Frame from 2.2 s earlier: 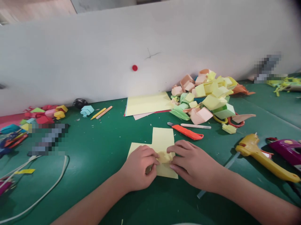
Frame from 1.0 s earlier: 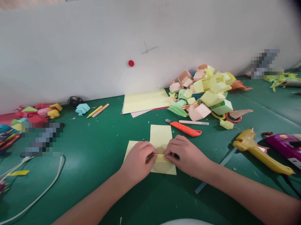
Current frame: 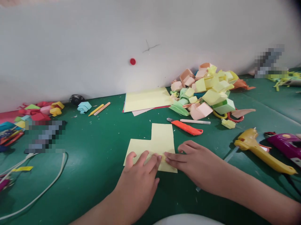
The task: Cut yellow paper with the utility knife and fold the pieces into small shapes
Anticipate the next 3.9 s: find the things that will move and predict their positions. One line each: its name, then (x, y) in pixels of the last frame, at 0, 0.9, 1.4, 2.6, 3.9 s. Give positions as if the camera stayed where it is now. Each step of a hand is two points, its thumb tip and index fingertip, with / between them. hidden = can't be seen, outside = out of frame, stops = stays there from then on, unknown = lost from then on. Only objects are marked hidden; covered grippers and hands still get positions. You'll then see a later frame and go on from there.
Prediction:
left hand: (154, 175)/(163, 159) (154, 161)/(156, 162) (156, 160)/(155, 161) (156, 162)/(159, 153) (155, 165)/(163, 166)
right hand: (185, 167)/(165, 161) (171, 162)/(165, 157) (170, 157)/(171, 162) (167, 157)/(173, 164) (172, 162)/(164, 162)

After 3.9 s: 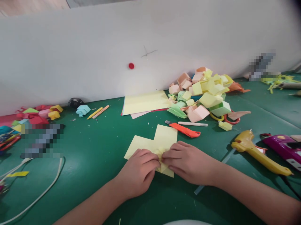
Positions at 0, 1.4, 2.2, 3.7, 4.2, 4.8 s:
small folded yellow paper: (161, 161) (162, 159) (160, 155) stops
left hand: (153, 168)/(161, 169) (159, 168)/(163, 168) (153, 156)/(154, 160) (158, 161)/(160, 160) (156, 161)/(159, 160) (157, 162)/(160, 164)
right hand: (170, 165)/(162, 165) (169, 165)/(163, 162) (165, 155)/(172, 158) (167, 151)/(168, 154) stops

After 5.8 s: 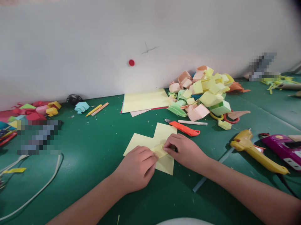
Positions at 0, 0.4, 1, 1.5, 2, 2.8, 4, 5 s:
small folded yellow paper: (159, 152) (159, 153) (160, 153) (160, 152) (160, 153) (159, 156) (161, 162) (159, 161)
left hand: (155, 164)/(160, 162) (154, 164)/(157, 167) (154, 164)/(160, 162) (153, 165)/(160, 162) (156, 161)/(152, 165) (153, 155)/(157, 148) (153, 167)/(162, 165) (150, 162)/(156, 160)
right hand: (166, 148)/(168, 150) (166, 155)/(160, 154) (169, 158)/(165, 160) (168, 158)/(170, 161) (170, 153)/(172, 158) (165, 153)/(163, 154) (183, 167)/(165, 165) (168, 160)/(167, 162)

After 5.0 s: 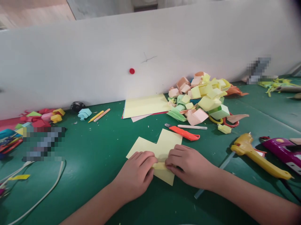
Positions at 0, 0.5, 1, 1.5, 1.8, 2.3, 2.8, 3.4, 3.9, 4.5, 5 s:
small folded yellow paper: (160, 166) (160, 167) (160, 161) (159, 160) (160, 160) (161, 160) (162, 163) (163, 166) (162, 167) (163, 168) (165, 171)
left hand: (151, 167)/(157, 165) (150, 163)/(154, 162) (150, 162)/(156, 156) (149, 158)/(149, 156) (149, 159)/(151, 161) (150, 162)/(153, 166) (152, 168)/(155, 172) (156, 171)/(158, 173) (149, 170)/(156, 169) (153, 169)/(155, 170) (159, 181)/(161, 178)
right hand: (169, 165)/(168, 168) (169, 163)/(169, 167) (168, 158)/(169, 162) (169, 158)/(169, 162) (170, 156)/(172, 162) (171, 154)/(172, 160) (171, 157)/(169, 157) (174, 161)/(163, 167) (170, 163)/(167, 166) (181, 163)/(179, 166) (178, 182)/(179, 176)

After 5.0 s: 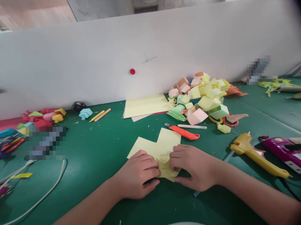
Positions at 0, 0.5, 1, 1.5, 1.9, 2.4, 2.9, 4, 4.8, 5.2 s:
small folded yellow paper: (165, 169) (164, 168) (162, 163) (163, 161) (162, 161) (160, 162) (161, 159) (157, 158) (156, 161) (158, 163)
left hand: (159, 179)/(161, 176) (158, 169)/(160, 171) (156, 163)/(158, 164) (155, 164)/(159, 165) (153, 170)/(160, 168) (149, 172)/(154, 175) (151, 177)/(161, 173) (149, 158)/(151, 158) (152, 162)/(152, 162) (153, 162)/(154, 166)
right hand: (177, 180)/(178, 174) (173, 177)/(171, 172) (170, 162)/(172, 164) (171, 160)/(172, 163) (170, 159)/(173, 162) (180, 162)/(163, 170) (178, 163)/(171, 170) (170, 166)/(165, 160) (168, 164)/(166, 164) (164, 162)/(158, 156)

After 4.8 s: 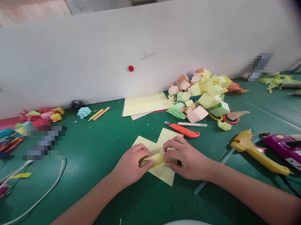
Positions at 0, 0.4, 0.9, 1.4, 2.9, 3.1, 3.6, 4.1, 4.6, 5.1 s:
small folded yellow paper: (156, 160) (158, 161) (159, 171) (159, 177) (160, 177) (160, 177) (162, 178) (166, 179) (162, 168) (163, 165)
L-shaped yellow paper sheet: (158, 155) (158, 155) (158, 160) (159, 162) (160, 162) (160, 162) (160, 161) (161, 159) (159, 161) (158, 162)
left hand: (152, 161)/(152, 161) (152, 161)/(154, 165) (153, 169)/(158, 172) (151, 176)/(156, 183) unknown
right hand: (168, 163)/(166, 163) (164, 160)/(158, 155) (169, 166)/(162, 170) (172, 173)/(163, 179) (195, 172)/(178, 185) (194, 171)/(180, 184) (184, 173)/(177, 179) (175, 171)/(168, 165) (168, 164)/(161, 164) (167, 158)/(166, 162)

